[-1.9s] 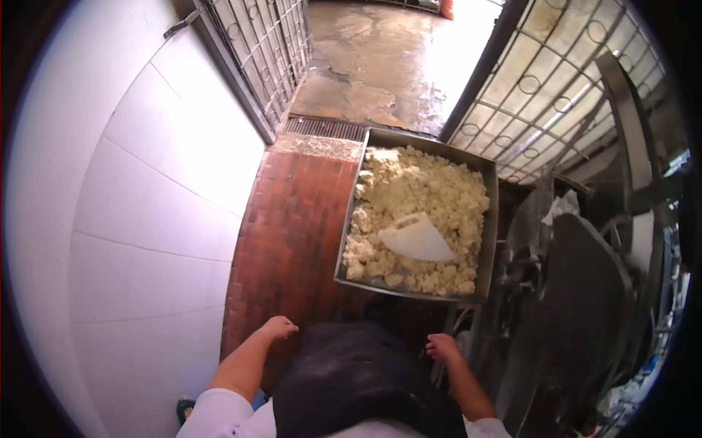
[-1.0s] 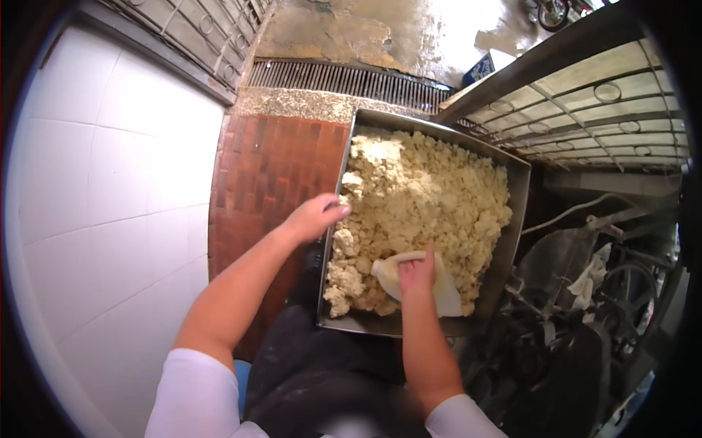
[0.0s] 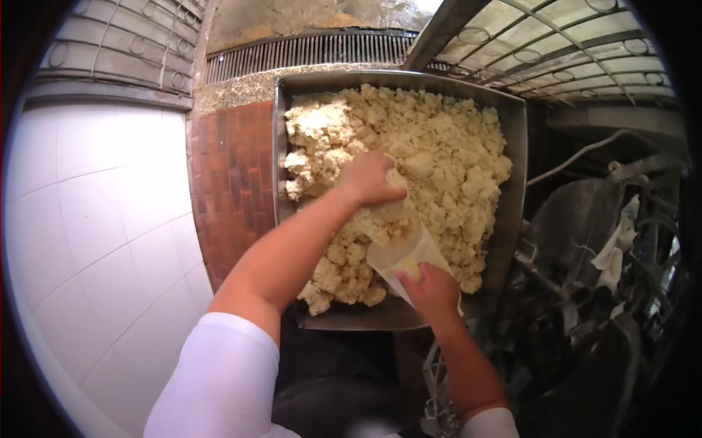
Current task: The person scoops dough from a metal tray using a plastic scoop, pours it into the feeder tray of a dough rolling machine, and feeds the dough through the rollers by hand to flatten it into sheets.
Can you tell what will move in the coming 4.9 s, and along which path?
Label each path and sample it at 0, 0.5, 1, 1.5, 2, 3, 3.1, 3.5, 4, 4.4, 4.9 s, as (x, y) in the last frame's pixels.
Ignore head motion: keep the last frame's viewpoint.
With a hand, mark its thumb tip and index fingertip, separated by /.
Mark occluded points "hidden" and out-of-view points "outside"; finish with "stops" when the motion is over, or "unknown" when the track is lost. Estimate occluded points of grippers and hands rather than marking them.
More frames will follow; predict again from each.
crumbly pale yellow dough: (393, 214) (389, 248) (385, 253) (398, 224) (408, 238) (396, 241) (395, 243) (395, 245) (387, 236) (392, 242) (381, 239)
left hand: (400, 191)/(389, 163) (382, 230)/(377, 218) (349, 126)/(326, 104) (411, 229)/(382, 214) (399, 255)/(387, 245) (389, 205)/(374, 190) (390, 203)/(374, 190) (398, 207)/(376, 183) (377, 240)/(362, 222) (403, 267)/(403, 256) (350, 215)/(351, 190)
right hand: (400, 272)/(421, 278) (397, 279)/(415, 283) (395, 273)/(414, 278) (394, 269)/(413, 275) (406, 276)/(422, 275) (420, 281)/(433, 276) (419, 282)/(433, 277) (421, 288)/(435, 289) (406, 276)/(423, 281) (419, 274)/(432, 278) (411, 271)/(426, 277)

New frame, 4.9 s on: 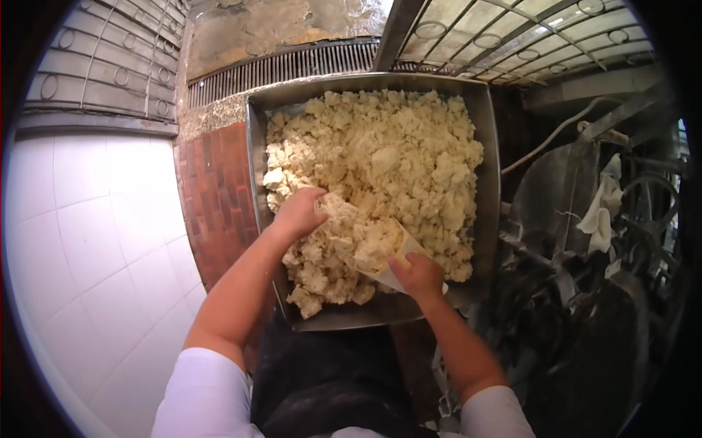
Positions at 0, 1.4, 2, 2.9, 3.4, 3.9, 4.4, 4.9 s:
white plastic jug scoop: (395, 256) (403, 274) (439, 352) hidden hidden hidden hidden hidden
crumbly pale yellow dough: (362, 235) (396, 257) (424, 347) hidden hidden hidden hidden hidden
left hand: (325, 213)/(325, 190) (380, 231)/(379, 222) (455, 287)/(474, 276) (167, 189)/(243, 182) (278, 261)/(277, 268) (259, 283)/(263, 285) (298, 263)/(297, 264) (275, 274)/(273, 281)
right hand: (390, 261)/(408, 266) (412, 286)/(415, 289) (462, 372)/(455, 364) unknown

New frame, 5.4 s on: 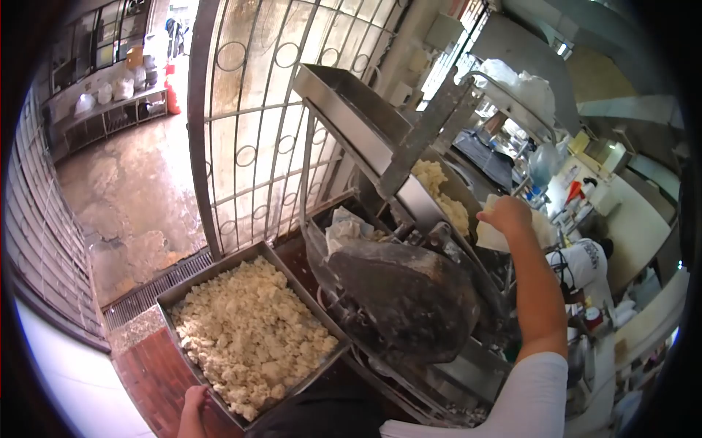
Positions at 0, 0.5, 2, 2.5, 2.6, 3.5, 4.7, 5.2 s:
white plastic jug scoop: (511, 227) (491, 219) (315, 320) (317, 330) (317, 327) (306, 342) (289, 354) (290, 355)
crumbly pale yellow dough: (441, 194) (441, 194) (441, 194) (441, 194) (441, 194) (286, 360) (268, 362) (273, 367)
left hand: (205, 384)/(208, 391) (215, 397)/(214, 402) (234, 389)/(225, 396) (233, 387)/(233, 395) (233, 386)/(235, 392) (281, 361)/(279, 346) (275, 378)/(257, 366) (234, 356)/(227, 353)
right hand: (478, 217)/(500, 212) (463, 211)/(483, 212) (300, 342)/(307, 336) (304, 345)/(319, 339) (302, 344)/(316, 338) (294, 356)/(308, 352) (278, 359)/(292, 361) (280, 359)/(294, 361)

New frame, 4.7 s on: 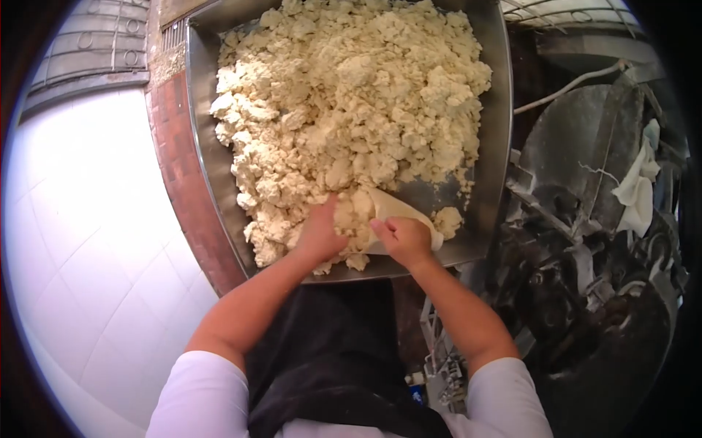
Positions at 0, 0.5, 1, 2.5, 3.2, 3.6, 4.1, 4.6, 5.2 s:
white plastic jug scoop: (397, 222) (398, 223) (398, 222) (399, 219) (398, 224) (398, 224) (387, 270) (349, 415) outside
crumbly pale yellow dough: (353, 217) (355, 220) (352, 216) (347, 220) (350, 216) (355, 208) (364, 229) (322, 368) outside
left hand: (344, 235)/(331, 192) (295, 178)/(285, 161) (294, 166)/(275, 170) (341, 197)/(322, 197) (346, 232)/(330, 213) (392, 219)/(371, 201) (250, 224)/(280, 202) outside/(397, 425) unknown
right hand: (375, 221)/(392, 235) (377, 222)/(395, 234) (376, 221)/(392, 232) (379, 219)/(396, 229) (367, 245)/(391, 240) (380, 229)/(400, 235) (406, 282)/(405, 292) (402, 427)/(384, 422) unknown

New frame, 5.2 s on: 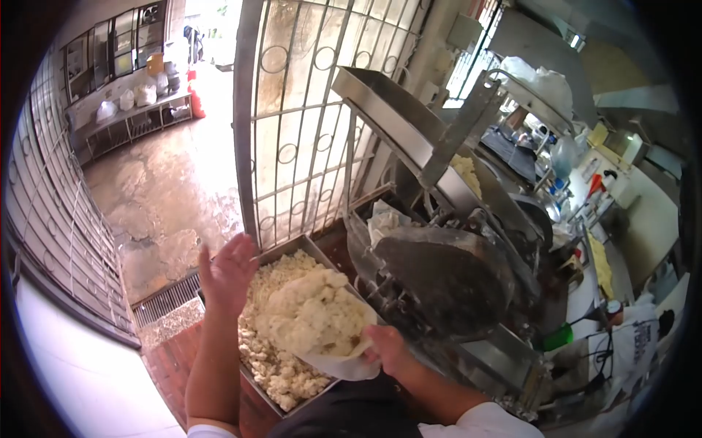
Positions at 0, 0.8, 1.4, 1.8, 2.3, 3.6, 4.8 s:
white plastic jug scoop: (335, 339) (540, 258) (489, 123) (468, 122) (498, 134) (346, 328) (323, 351)
crumbly pale yellow dough: (315, 312) (541, 202) (448, 122) (437, 138) (457, 157) (457, 157) (305, 365)
left hand: (211, 245)/(245, 231) (248, 374)/(251, 381) (277, 371)/(279, 379) (283, 379)/(284, 387) (281, 369)/(281, 376) (278, 387)/(277, 394) (314, 366)/(311, 369)
right hand: (368, 326)/(360, 342) (599, 234)/(574, 249) (469, 146)/(480, 137) (458, 147)/(463, 136) (480, 162)/(486, 154) (337, 346)/(347, 335) (319, 368)/(330, 361)

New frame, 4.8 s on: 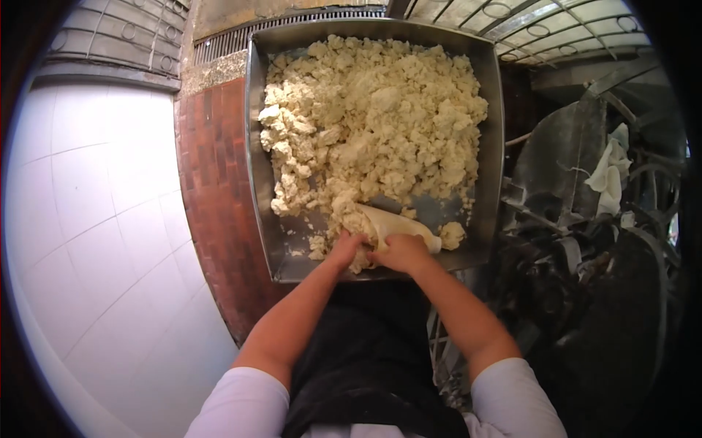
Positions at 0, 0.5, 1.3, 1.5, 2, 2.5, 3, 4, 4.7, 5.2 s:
white plastic jug scoop: (393, 231) (399, 243) outside hidden hidden hidden hidden hidden hidden hidden
crumbly pale yellow dough: (353, 224) (365, 242) outside hidden hidden hidden hidden hidden hidden hidden
left hand: (363, 233)/(358, 227) (332, 235)/(335, 237) (237, 179)/(277, 188) (286, 182)/(314, 186) unknown
right hand: (367, 256)/(390, 250) (391, 268)/(406, 258) outside unknown

